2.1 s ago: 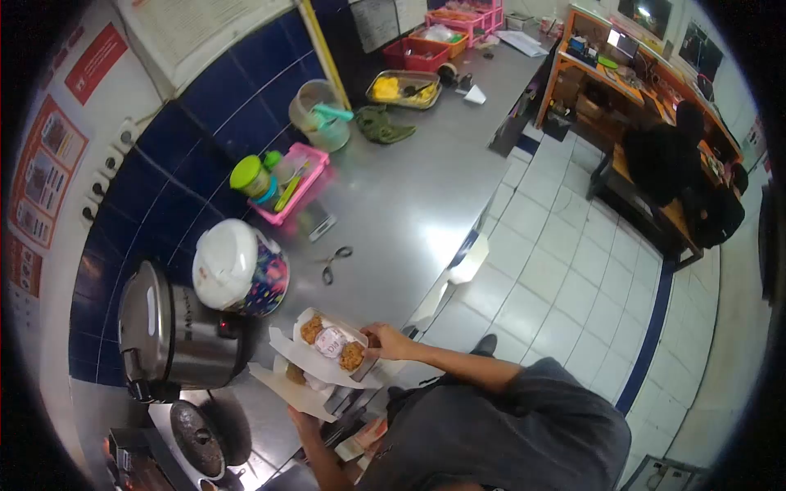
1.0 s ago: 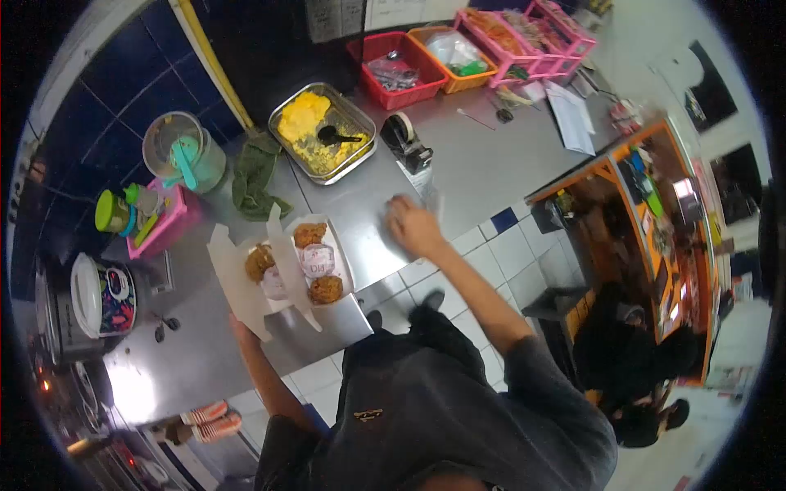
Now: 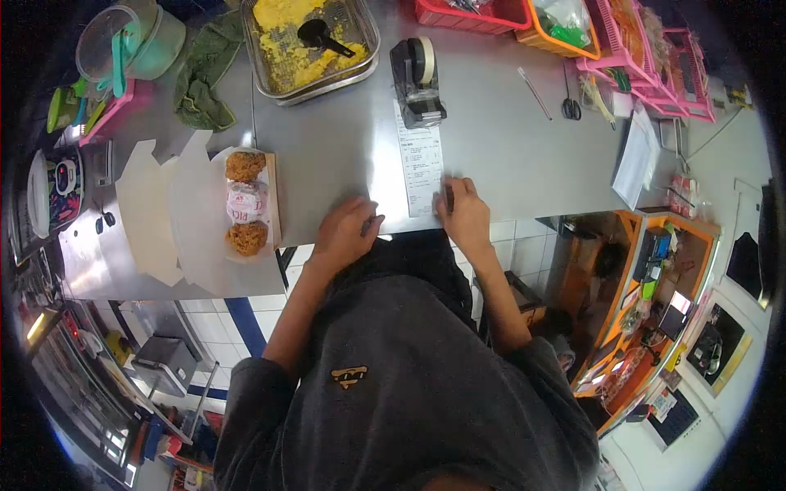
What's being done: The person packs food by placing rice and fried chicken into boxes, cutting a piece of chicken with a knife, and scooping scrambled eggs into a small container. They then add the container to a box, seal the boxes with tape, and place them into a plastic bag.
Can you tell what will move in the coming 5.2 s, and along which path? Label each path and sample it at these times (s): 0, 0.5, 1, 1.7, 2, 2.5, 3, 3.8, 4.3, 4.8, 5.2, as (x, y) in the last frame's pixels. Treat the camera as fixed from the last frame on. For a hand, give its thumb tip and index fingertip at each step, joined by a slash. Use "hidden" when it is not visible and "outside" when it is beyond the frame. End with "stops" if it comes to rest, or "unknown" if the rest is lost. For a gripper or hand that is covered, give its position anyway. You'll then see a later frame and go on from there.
left hand: (376, 215)/(370, 212) (375, 199)/(377, 184) (176, 116)/(171, 99) (99, 109)/(95, 113) (98, 101)/(93, 105) (124, 70)/(122, 69) (127, 78)/(124, 76) (206, 21)/(203, 17) (207, 21)/(203, 19) (198, 25)/(193, 24) (176, 33)/(171, 31)

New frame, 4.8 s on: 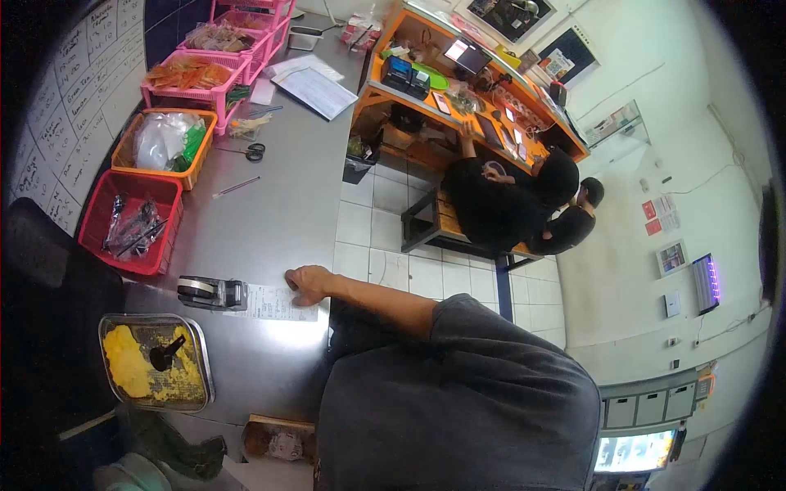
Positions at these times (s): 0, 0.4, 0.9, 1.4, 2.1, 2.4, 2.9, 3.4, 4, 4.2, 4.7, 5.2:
white paper receipt: (280, 303) (279, 303) (275, 293) (283, 298) (267, 321) stops
small clear plastic egg container: hidden hidden hidden hidden (275, 410) (286, 398) (276, 386) (255, 390) (223, 392) stops
empty clear plastic container: hidden hidden hidden hidden (282, 405) (294, 380) (289, 341) (264, 281) hidden hidden hidden hidden
black plastic scoop: (163, 355) (163, 355) (163, 355) (163, 355) (163, 355) (163, 355) (163, 355) (163, 355) (156, 369) (155, 373) (116, 381) (134, 377)
left hand: (134, 442)/(132, 445) (136, 461)/(134, 464) outside unknown
right hand: (298, 300)/(297, 284) (296, 300)/(296, 283) (298, 299)/(300, 282) (293, 299)/(293, 285) (292, 425)/(243, 408) (305, 401)/(258, 382) (293, 365)/(265, 339) (245, 265)/(243, 240) (161, 355)/(148, 359) (157, 358)/(145, 361) (124, 368)/(106, 374) (138, 364)/(123, 373)

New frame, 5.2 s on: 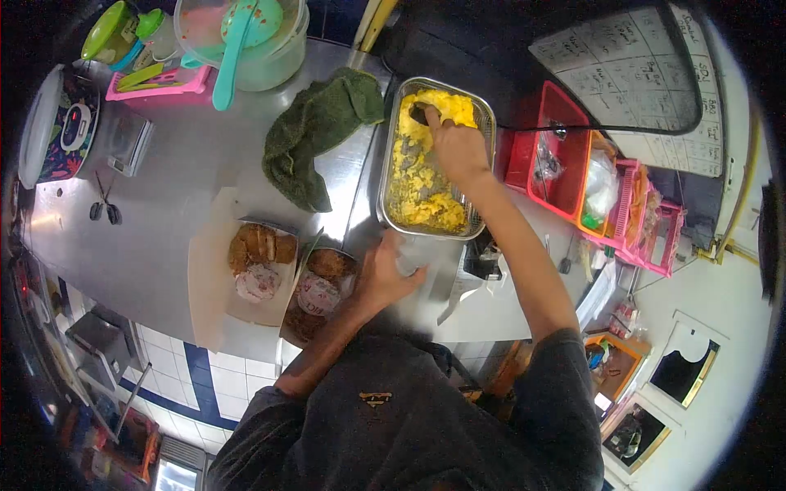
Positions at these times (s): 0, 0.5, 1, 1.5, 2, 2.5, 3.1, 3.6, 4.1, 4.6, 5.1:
small clear plastic egg container: (411, 254) (412, 250) (417, 248) (400, 243) (430, 243) (434, 246) (420, 265) (410, 283) stops
black plastic scoop: (421, 114) (416, 128) (416, 154) (462, 176) (442, 239) (467, 246) (467, 200) (442, 195) stops
left hand: (422, 264)/(407, 234) (430, 250)/(410, 228) (436, 256)/(419, 225) (419, 257)/(399, 210) (441, 262)/(431, 213) (442, 267)/(434, 220) (430, 283)/(419, 241) (399, 296)/(404, 264) (160, 129)/(153, 118) (197, 63)/(181, 64) (201, 63)/(174, 62)
right hand: (443, 134)/(434, 105) (432, 146)/(431, 121) (423, 156)/(423, 148) (470, 171)/(459, 169) (459, 268)/(473, 236) (470, 285)/(489, 253) (485, 232)/(500, 205) (498, 280)/(502, 269) (488, 301)/(490, 295) (495, 316)/(499, 308) (498, 320)/(501, 311)

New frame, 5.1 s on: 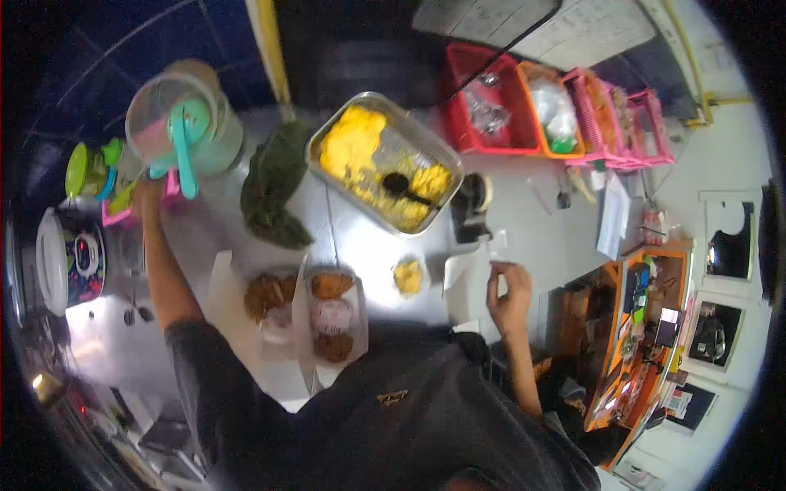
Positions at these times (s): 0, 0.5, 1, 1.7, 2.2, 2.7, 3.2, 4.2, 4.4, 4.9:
white paper receipt: (464, 276) (457, 262) (463, 264) (464, 257) (465, 256) (464, 254) (465, 261) (463, 291) stops
left hand: (168, 169)/(146, 176) (160, 163)/(145, 162) (154, 160)/(149, 165) (138, 174)/(137, 180) (133, 184)/(131, 194) (135, 185)/(134, 196) (129, 179)/(130, 191) (409, 280)/(409, 272) (400, 272)/(397, 267) (419, 296)/(411, 262)
right hand: (497, 273)/(495, 263) (443, 281)/(439, 266) (441, 282)/(444, 269) (434, 283)/(440, 268) (437, 282)/(442, 267) (440, 284)/(443, 268) (451, 289)/(457, 275) (445, 268)/(443, 266) (441, 266)/(437, 266) (434, 270)/(432, 266)

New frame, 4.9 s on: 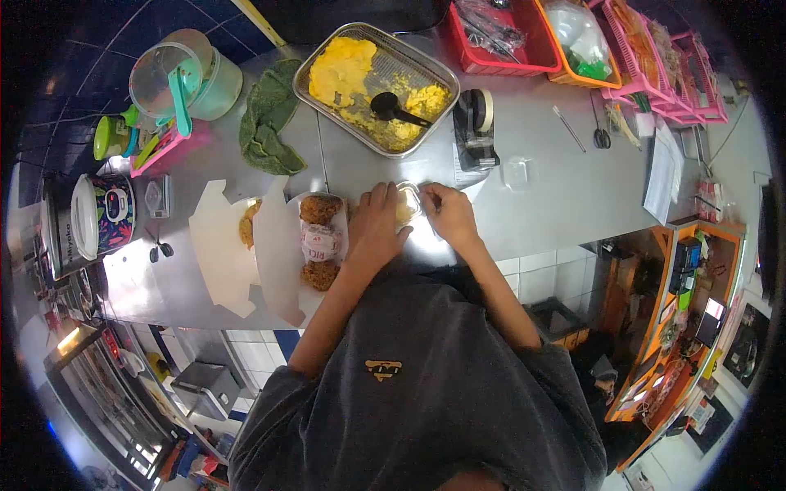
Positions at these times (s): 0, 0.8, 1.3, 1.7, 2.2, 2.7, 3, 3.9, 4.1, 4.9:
small clear plastic egg container: (404, 206) (403, 203) (432, 191) (468, 192) (480, 188) (483, 188) (484, 187) (497, 188) (501, 187) (497, 180)
clear plastic lid: (405, 203) (407, 204) (443, 195) (478, 194) (489, 190) (492, 191) (492, 191) (507, 192) (511, 191) (505, 184)
left hand: (404, 222)/(393, 182) (404, 223)/(395, 179) (424, 188)/(430, 180) (467, 186)/(468, 187) (481, 182)/(479, 184) (482, 182)/(482, 186) (481, 181)/(480, 185) (492, 176)/(494, 186) (493, 173)/(494, 192) (494, 171)/(487, 185)
right hand: (424, 194)/(424, 190) (422, 197)/(426, 193) (464, 182)/(464, 179) (501, 203)/(501, 208) (498, 154)/(497, 152) (504, 204)/(502, 206) (498, 240)/(496, 241) (505, 227)/(506, 231) (511, 209)/(513, 212) (521, 164)/(497, 165)

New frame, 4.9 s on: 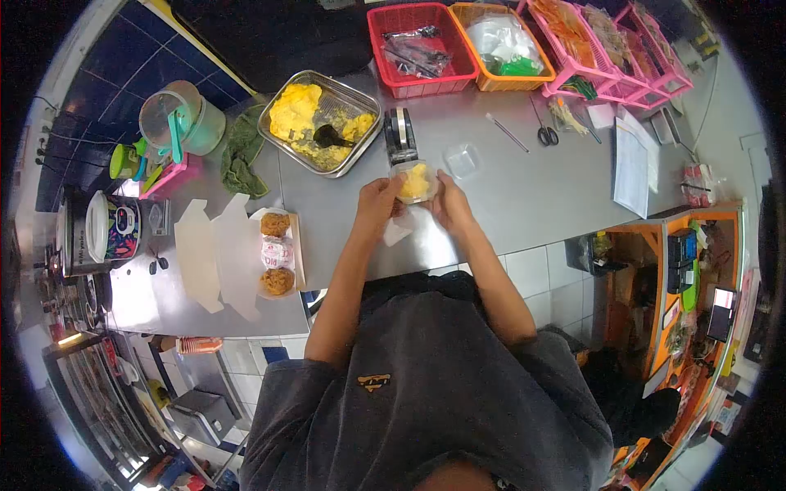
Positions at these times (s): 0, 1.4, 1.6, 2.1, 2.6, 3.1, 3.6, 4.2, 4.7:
white paper receipt: (398, 228) (398, 228) (398, 228) (398, 228) (378, 210) (404, 216) (404, 217) (385, 219) (402, 215)
small clear plastic egg container: (415, 183) (419, 224) (430, 232) (452, 234) (521, 202) (535, 196) stops
clear plastic lid: (415, 182) (419, 223) (430, 231) (452, 232) (521, 200) (535, 195) stops
left hand: (400, 171)/(403, 187) (409, 222)/(405, 212) (417, 237)/(416, 208) (440, 238)/(436, 214) (367, 214)/(341, 205) (404, 254)/(408, 242) (401, 266)/(405, 257) (294, 296)/(290, 297) (279, 289)/(276, 284)
right hand: (440, 166)/(416, 170) (415, 190)/(412, 191) (434, 206)/(426, 206) (474, 213)/(447, 208) (524, 191)/(523, 194) (535, 191)/(548, 184) (417, 242)/(417, 229) (395, 219)/(395, 206) (402, 232)/(407, 225)

